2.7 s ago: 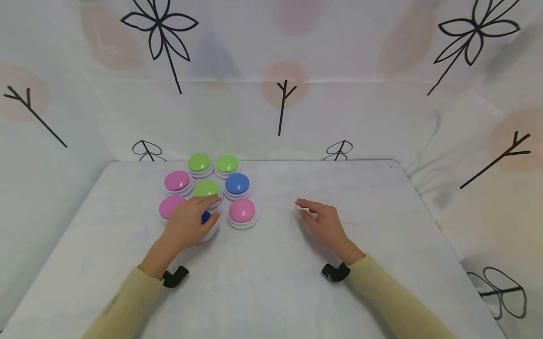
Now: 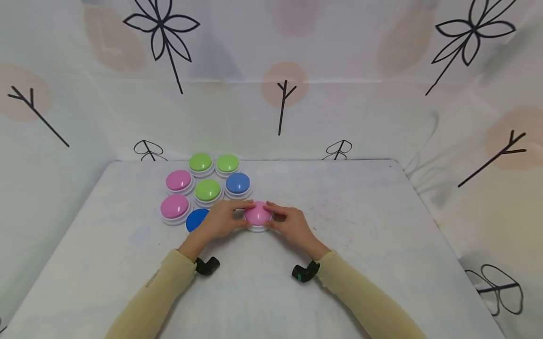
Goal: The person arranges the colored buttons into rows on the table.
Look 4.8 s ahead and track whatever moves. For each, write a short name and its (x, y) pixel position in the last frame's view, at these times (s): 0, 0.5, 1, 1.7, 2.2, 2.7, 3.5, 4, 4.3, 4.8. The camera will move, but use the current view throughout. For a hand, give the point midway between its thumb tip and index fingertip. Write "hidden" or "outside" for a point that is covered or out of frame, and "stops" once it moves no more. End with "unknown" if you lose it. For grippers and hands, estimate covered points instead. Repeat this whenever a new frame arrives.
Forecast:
left hand: (261, 215) (264, 218) (264, 218) (261, 214) (249, 197) (244, 178) (247, 182) stops
right hand: (271, 216) (274, 219) (275, 220) (279, 215) (268, 198) (252, 182) stops

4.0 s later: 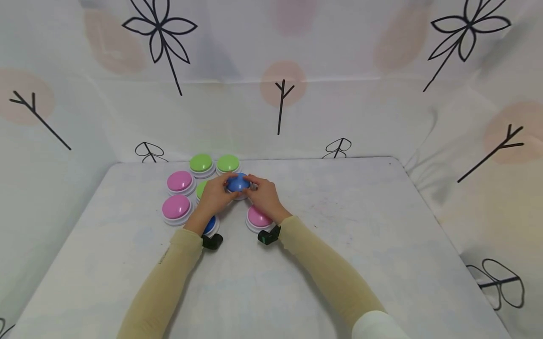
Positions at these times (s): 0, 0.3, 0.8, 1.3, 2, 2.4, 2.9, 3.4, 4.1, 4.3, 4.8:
light blue button with white base: (238, 185) (239, 185) (240, 185) (242, 183) (256, 181) (266, 182) (274, 184) (280, 187) (289, 201) (291, 204) (294, 212)
left hand: (246, 185) (246, 185) (246, 182) (249, 181) (262, 181) (271, 182) (279, 186) (285, 189) (295, 200) (296, 203) (298, 210)
right hand: (250, 184) (251, 185) (252, 184) (255, 181) (268, 180) (278, 181) (287, 184) (293, 187) (305, 199) (307, 203) (309, 211)

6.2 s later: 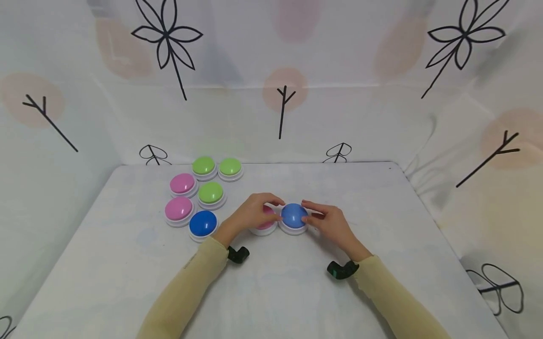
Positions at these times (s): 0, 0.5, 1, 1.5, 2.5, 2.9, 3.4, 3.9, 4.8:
dark blue button with white base: (203, 225) (203, 225) (203, 225) (203, 225) (204, 227) (204, 226) (204, 227) (206, 227) (217, 214)
left hand: (291, 212) (274, 210) (246, 213) (220, 216) (211, 227) (212, 228) (211, 228) (211, 228) (220, 213)
right hand: (310, 213) (300, 208) (282, 206) (252, 210) (217, 224) (215, 225) (216, 225) (216, 225) (227, 214)

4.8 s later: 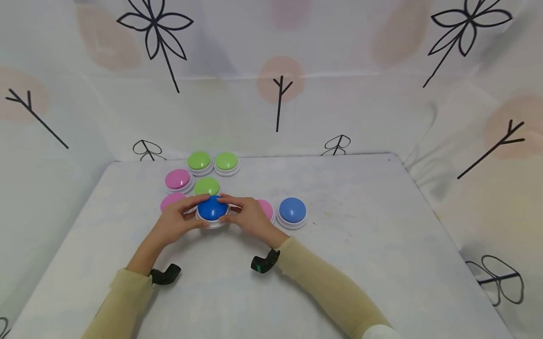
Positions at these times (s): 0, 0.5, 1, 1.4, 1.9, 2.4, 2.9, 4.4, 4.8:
dark blue button with white base: (213, 211) (221, 210) (239, 206) (257, 204) (290, 201) (316, 202) (326, 206) (324, 211) (324, 211)
left hand: (216, 210) (225, 209) (241, 205) (261, 202) (295, 200) (323, 202) (333, 205) (329, 210) (329, 210)
right hand: (224, 210) (233, 208) (251, 203) (270, 202) (304, 200) (331, 202) (340, 205) (338, 212) (338, 211)

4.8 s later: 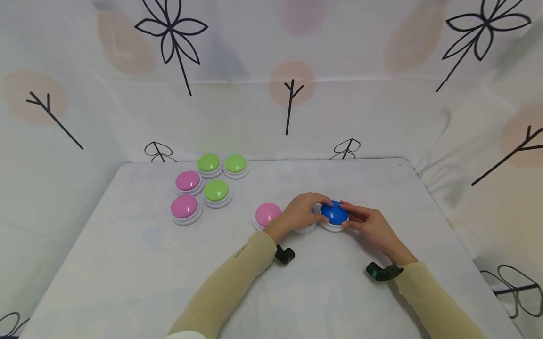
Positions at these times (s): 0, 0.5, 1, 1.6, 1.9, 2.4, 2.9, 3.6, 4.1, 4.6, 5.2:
left hand: (339, 214) (339, 214) (339, 209) (319, 196) (303, 193) (267, 187) (232, 185) (214, 185) (219, 188) (220, 192) (221, 192)
right hand: (348, 216) (347, 216) (353, 209) (343, 205) (334, 200) (315, 192) (282, 186) (236, 184) (230, 188) (230, 191) (232, 193)

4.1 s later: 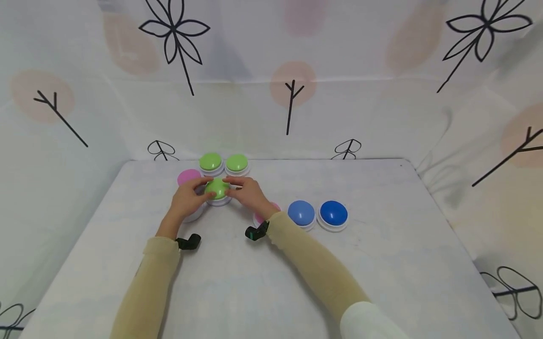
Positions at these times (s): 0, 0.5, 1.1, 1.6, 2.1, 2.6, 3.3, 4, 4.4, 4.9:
green button with white base: (217, 191) (218, 191) (219, 191) (221, 189) (230, 184) (245, 184) (277, 185) (313, 186) (333, 185) (358, 193)
left hand: (220, 186) (221, 191) (222, 191) (224, 190) (233, 183) (250, 183) (281, 185) (316, 185) (338, 185) (362, 193)
right hand: (231, 187) (231, 190) (233, 192) (232, 189) (241, 183) (258, 184) (290, 186) (327, 186) (349, 186) (374, 193)

